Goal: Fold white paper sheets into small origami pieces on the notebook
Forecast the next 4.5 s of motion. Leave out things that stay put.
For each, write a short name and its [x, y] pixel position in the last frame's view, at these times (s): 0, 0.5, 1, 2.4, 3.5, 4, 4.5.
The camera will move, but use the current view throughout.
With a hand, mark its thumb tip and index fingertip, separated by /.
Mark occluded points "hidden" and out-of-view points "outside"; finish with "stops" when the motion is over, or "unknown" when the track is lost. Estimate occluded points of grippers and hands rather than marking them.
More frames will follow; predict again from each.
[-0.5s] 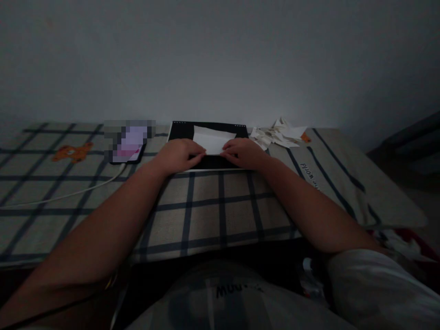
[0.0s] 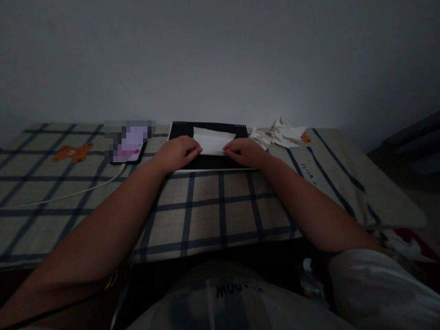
white paper sheet: [214, 142] [216, 140] [214, 140] [215, 151] stops
left hand: [201, 150]/[200, 153] [210, 150]/[208, 146] [213, 151]/[206, 152] [207, 152]/[209, 146] [208, 151]/[211, 144] stops
right hand: [224, 153]/[223, 157] [223, 148]/[227, 153] [222, 150]/[222, 152] [222, 160]/[216, 154] [222, 160]/[214, 151] stops

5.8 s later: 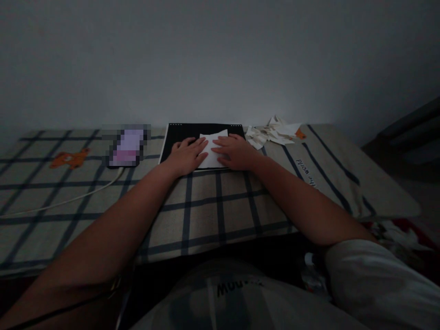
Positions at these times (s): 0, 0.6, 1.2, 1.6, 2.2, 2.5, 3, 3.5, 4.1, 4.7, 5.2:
left hand: [207, 152]/[207, 141] [207, 152]/[207, 141] [207, 152]/[207, 141] [207, 153]/[207, 141] [202, 151]/[206, 149] [201, 155]/[205, 149] [199, 165]/[204, 148] [201, 149]/[204, 148] [202, 154]/[197, 155] [202, 154]/[201, 146] [200, 153]/[201, 139]

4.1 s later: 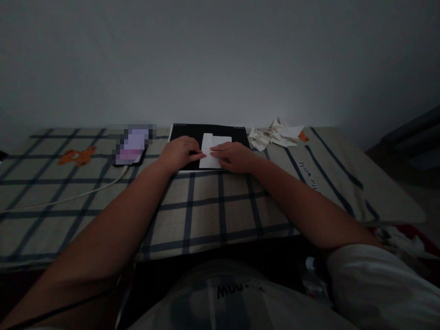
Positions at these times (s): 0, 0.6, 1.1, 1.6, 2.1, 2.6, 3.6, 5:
left hand: [205, 154]/[200, 156] [205, 154]/[204, 147] [203, 153]/[204, 140] [203, 153]/[203, 147] [202, 152]/[200, 148] [200, 144]/[201, 140] [203, 164]/[202, 141] [198, 151]/[205, 143]
right hand: [220, 162]/[209, 154] [220, 162]/[208, 155] [220, 161]/[208, 155] [221, 162]/[207, 156] [222, 163]/[207, 157] [221, 163]/[208, 156] [221, 163]/[207, 157] [220, 159]/[217, 160]

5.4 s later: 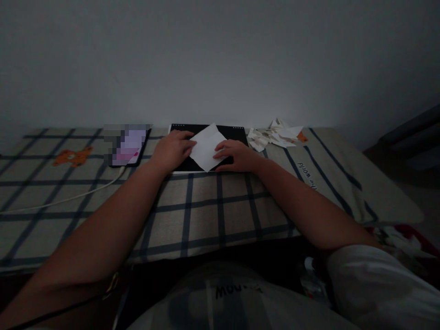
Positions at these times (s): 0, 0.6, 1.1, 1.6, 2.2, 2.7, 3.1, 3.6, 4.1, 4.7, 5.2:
white paper sheet: [208, 148] [209, 143] [207, 131] [209, 148] [210, 147] [212, 148] [212, 154] [213, 153] [214, 143] [214, 145] [213, 158]
left hand: [192, 148]/[197, 145] [203, 156]/[201, 155] [198, 137]/[195, 140] [188, 138]/[196, 139] [198, 141]/[196, 129] [205, 146]/[206, 144] [208, 150]/[209, 149] [201, 142]/[202, 142] [204, 145]/[202, 138] [202, 143]/[199, 140] [201, 144]/[198, 145]
right hand: [217, 170]/[214, 161] [224, 144]/[216, 139] [224, 136]/[226, 139] [227, 139]/[226, 139] [225, 143]/[222, 131] [217, 147]/[215, 145] [214, 149]/[214, 150] [218, 142]/[218, 146] [222, 139]/[221, 141] [220, 142]/[221, 147] [217, 149]/[221, 155]

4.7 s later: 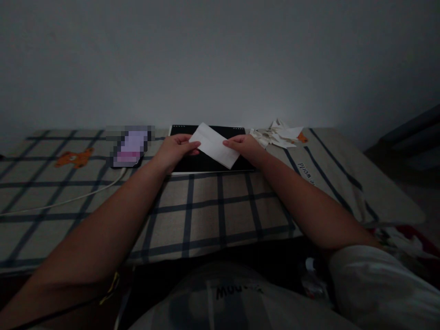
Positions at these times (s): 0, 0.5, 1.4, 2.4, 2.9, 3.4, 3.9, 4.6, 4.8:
white paper sheet: [214, 146] [213, 159] [208, 169] [211, 157] [211, 146] [210, 139] [210, 138] [210, 151] [213, 152]
left hand: [202, 144]/[200, 140] [201, 145]/[198, 146] [213, 159]/[211, 163] [194, 150]/[188, 151] [189, 140]/[192, 139] [195, 146]/[193, 132] [191, 138]/[189, 127] [195, 150]/[198, 143] [196, 154]/[207, 153]
right hand: [220, 143]/[221, 147] [218, 149]/[221, 156] [213, 157]/[215, 161] [224, 143]/[229, 150] [229, 139]/[227, 137] [225, 145]/[222, 129] [228, 139]/[225, 132] [228, 149]/[223, 149] [227, 149]/[220, 151]

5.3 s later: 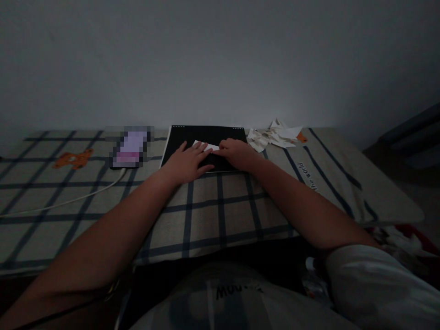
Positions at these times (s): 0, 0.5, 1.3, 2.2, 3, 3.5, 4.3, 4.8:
white paper sheet: [212, 148] [213, 149] [210, 148] [208, 138] [213, 136] [217, 151] [216, 159] [214, 157]
left hand: [211, 166]/[212, 149] [213, 165]/[211, 148] [201, 155]/[195, 149] [199, 145]/[200, 145] [217, 150]/[214, 141] [204, 150]/[212, 148] [211, 164]/[212, 157] [210, 165]/[210, 146]
right hand: [221, 154]/[211, 153] [221, 158]/[219, 156] [225, 156]/[226, 154] [223, 143]/[220, 139] [213, 145]/[209, 144] [220, 146]/[215, 147] [220, 159]/[214, 155] [221, 155]/[216, 149]

